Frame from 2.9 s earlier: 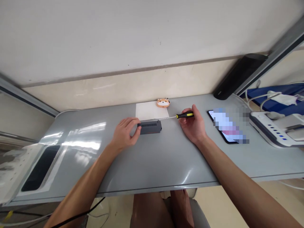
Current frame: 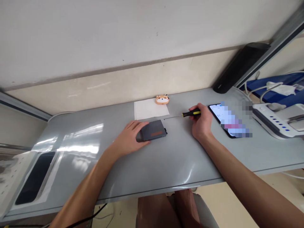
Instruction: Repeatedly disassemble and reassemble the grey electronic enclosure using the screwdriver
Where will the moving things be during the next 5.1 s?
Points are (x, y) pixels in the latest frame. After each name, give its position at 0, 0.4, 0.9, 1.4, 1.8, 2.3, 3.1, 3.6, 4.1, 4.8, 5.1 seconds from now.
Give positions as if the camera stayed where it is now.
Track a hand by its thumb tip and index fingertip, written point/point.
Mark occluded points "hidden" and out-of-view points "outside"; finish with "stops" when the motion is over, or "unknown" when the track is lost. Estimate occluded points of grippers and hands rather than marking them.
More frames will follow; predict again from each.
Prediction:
grey electronic enclosure: (152, 131) (153, 130) (152, 130) (153, 129) (153, 130) (154, 130) (159, 124) (159, 127) stops
black and yellow screwdriver: (185, 115) (183, 113) (183, 116) (182, 117) (183, 118) (186, 116) (196, 123) (189, 124) (176, 129) (175, 132) (172, 134)
left hand: (148, 141)/(149, 124) (147, 135)/(148, 127) (143, 125)/(146, 126) (147, 131)/(151, 125) (149, 132)/(154, 127) (140, 131)/(143, 132) (149, 126)/(149, 122) (148, 125)/(149, 122) (148, 126)/(150, 123) (147, 130)/(153, 129) (149, 136)/(153, 136)
right hand: (198, 101)/(193, 111) (194, 98)/(191, 109) (192, 102)/(191, 111) (189, 104)/(189, 112) (191, 105)/(192, 112) (193, 105)/(195, 110) (201, 105)/(203, 115) (196, 105)/(193, 119) (185, 117)/(179, 126) (183, 122)/(177, 130) (177, 126)/(172, 132)

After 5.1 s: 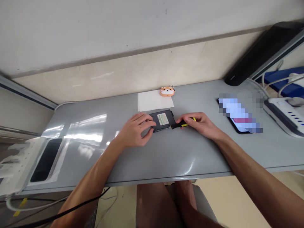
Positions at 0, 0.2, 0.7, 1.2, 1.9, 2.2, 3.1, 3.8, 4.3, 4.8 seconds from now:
grey electronic enclosure: (162, 120) (162, 120) (160, 119) (161, 120) (161, 120) (161, 120) (161, 120) (163, 120) (150, 124) (151, 125)
black and yellow screwdriver: (175, 126) (178, 123) (178, 120) (179, 116) (176, 117) (177, 115) (184, 110) (186, 107) (184, 111) (183, 111)
left hand: (151, 127)/(155, 128) (156, 134)/(157, 130) (154, 126)/(155, 128) (150, 115)/(150, 116) (153, 119)/(155, 119) (152, 119)/(153, 119) (140, 105)/(142, 106) (158, 124)/(159, 114) (144, 110)/(153, 110) (152, 113)/(155, 114)
right hand: (181, 118)/(175, 124) (188, 114)/(179, 122) (189, 109)/(179, 118) (189, 106)/(178, 114) (188, 109)/(176, 115) (190, 107)/(178, 113) (200, 100)/(187, 108) (201, 100)/(188, 105) (199, 100)/(188, 109) (198, 101)/(188, 109)

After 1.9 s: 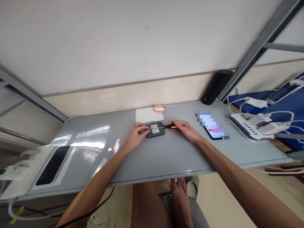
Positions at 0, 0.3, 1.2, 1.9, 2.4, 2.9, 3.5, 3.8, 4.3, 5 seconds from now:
grey electronic enclosure: (155, 130) (155, 130) (155, 130) (157, 130) (147, 134) stops
black and yellow screwdriver: (166, 127) (167, 125) (171, 121) (172, 119) (172, 122) (171, 123) (170, 129) stops
left hand: (149, 129)/(150, 129) (148, 129)/(149, 129) (139, 119)/(141, 119) (152, 133)/(154, 125) (142, 122)/(149, 122) (147, 124)/(150, 125) (148, 127)/(152, 130) stops
right hand: (172, 120)/(166, 125) (174, 119)/(168, 124) (180, 114)/(174, 120) (180, 114)/(174, 118) (180, 114)/(175, 121) (179, 114)/(175, 121) (175, 119)/(173, 127) stops

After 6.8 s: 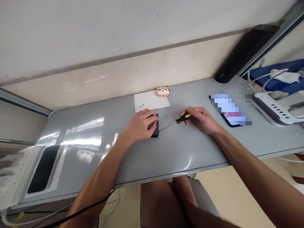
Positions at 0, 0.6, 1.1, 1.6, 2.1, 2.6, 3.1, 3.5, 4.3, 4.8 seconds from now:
black and yellow screwdriver: (178, 121) (178, 121) (178, 121) (178, 121) (179, 123) (182, 128) stops
right hand: (185, 109)/(180, 117) (186, 108)/(180, 117) (186, 108)/(179, 117) (186, 108)/(180, 118) (186, 113)/(181, 119) (191, 119)/(179, 125) (186, 124)/(182, 131) stops

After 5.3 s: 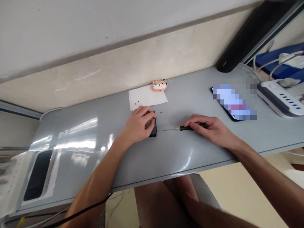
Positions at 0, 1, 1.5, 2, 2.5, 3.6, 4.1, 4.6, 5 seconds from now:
grey electronic enclosure: (149, 124) (153, 125) (156, 131) (155, 135) (155, 135) (155, 135) (155, 126) (154, 122) (154, 122)
black and yellow screwdriver: (182, 128) (185, 118) (185, 113) (183, 115) (181, 119) (187, 113) (189, 111) (170, 103) (158, 101)
tiny black screw: hidden (162, 114) (163, 107) (162, 109) hidden hidden hidden hidden hidden
left hand: (152, 119)/(156, 121) (155, 119)/(159, 112) (156, 116)/(156, 111) (153, 116)/(155, 115) (160, 117)/(159, 117) (154, 103)/(153, 101) (155, 136)/(156, 122) (139, 118)/(144, 111) (134, 115)/(138, 111)
right hand: (186, 123)/(183, 129) (189, 116)/(184, 119) (192, 115)/(183, 114) (187, 118)/(178, 116) (189, 122)/(178, 120) (195, 112)/(185, 113) (193, 113)/(187, 111) (173, 104)/(168, 103) (163, 103)/(158, 102)

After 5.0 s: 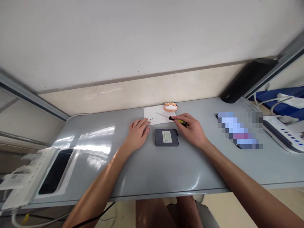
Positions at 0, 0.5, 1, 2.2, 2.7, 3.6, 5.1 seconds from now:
black and yellow screwdriver: (171, 118) (183, 118) (183, 119) (174, 121) (178, 120) (183, 115) (178, 122)
left hand: (148, 127)/(151, 124) (164, 114)/(166, 115) (159, 110)/(159, 115) (157, 118)/(158, 119) (150, 116)/(152, 118) (166, 136)/(166, 134) (170, 143)/(172, 133)
right hand: (176, 120)/(171, 119) (186, 119)/(182, 118) (188, 120)/(182, 118) (178, 122)/(173, 123) (182, 120)/(177, 120) (189, 114)/(185, 116) (182, 122)/(178, 123)

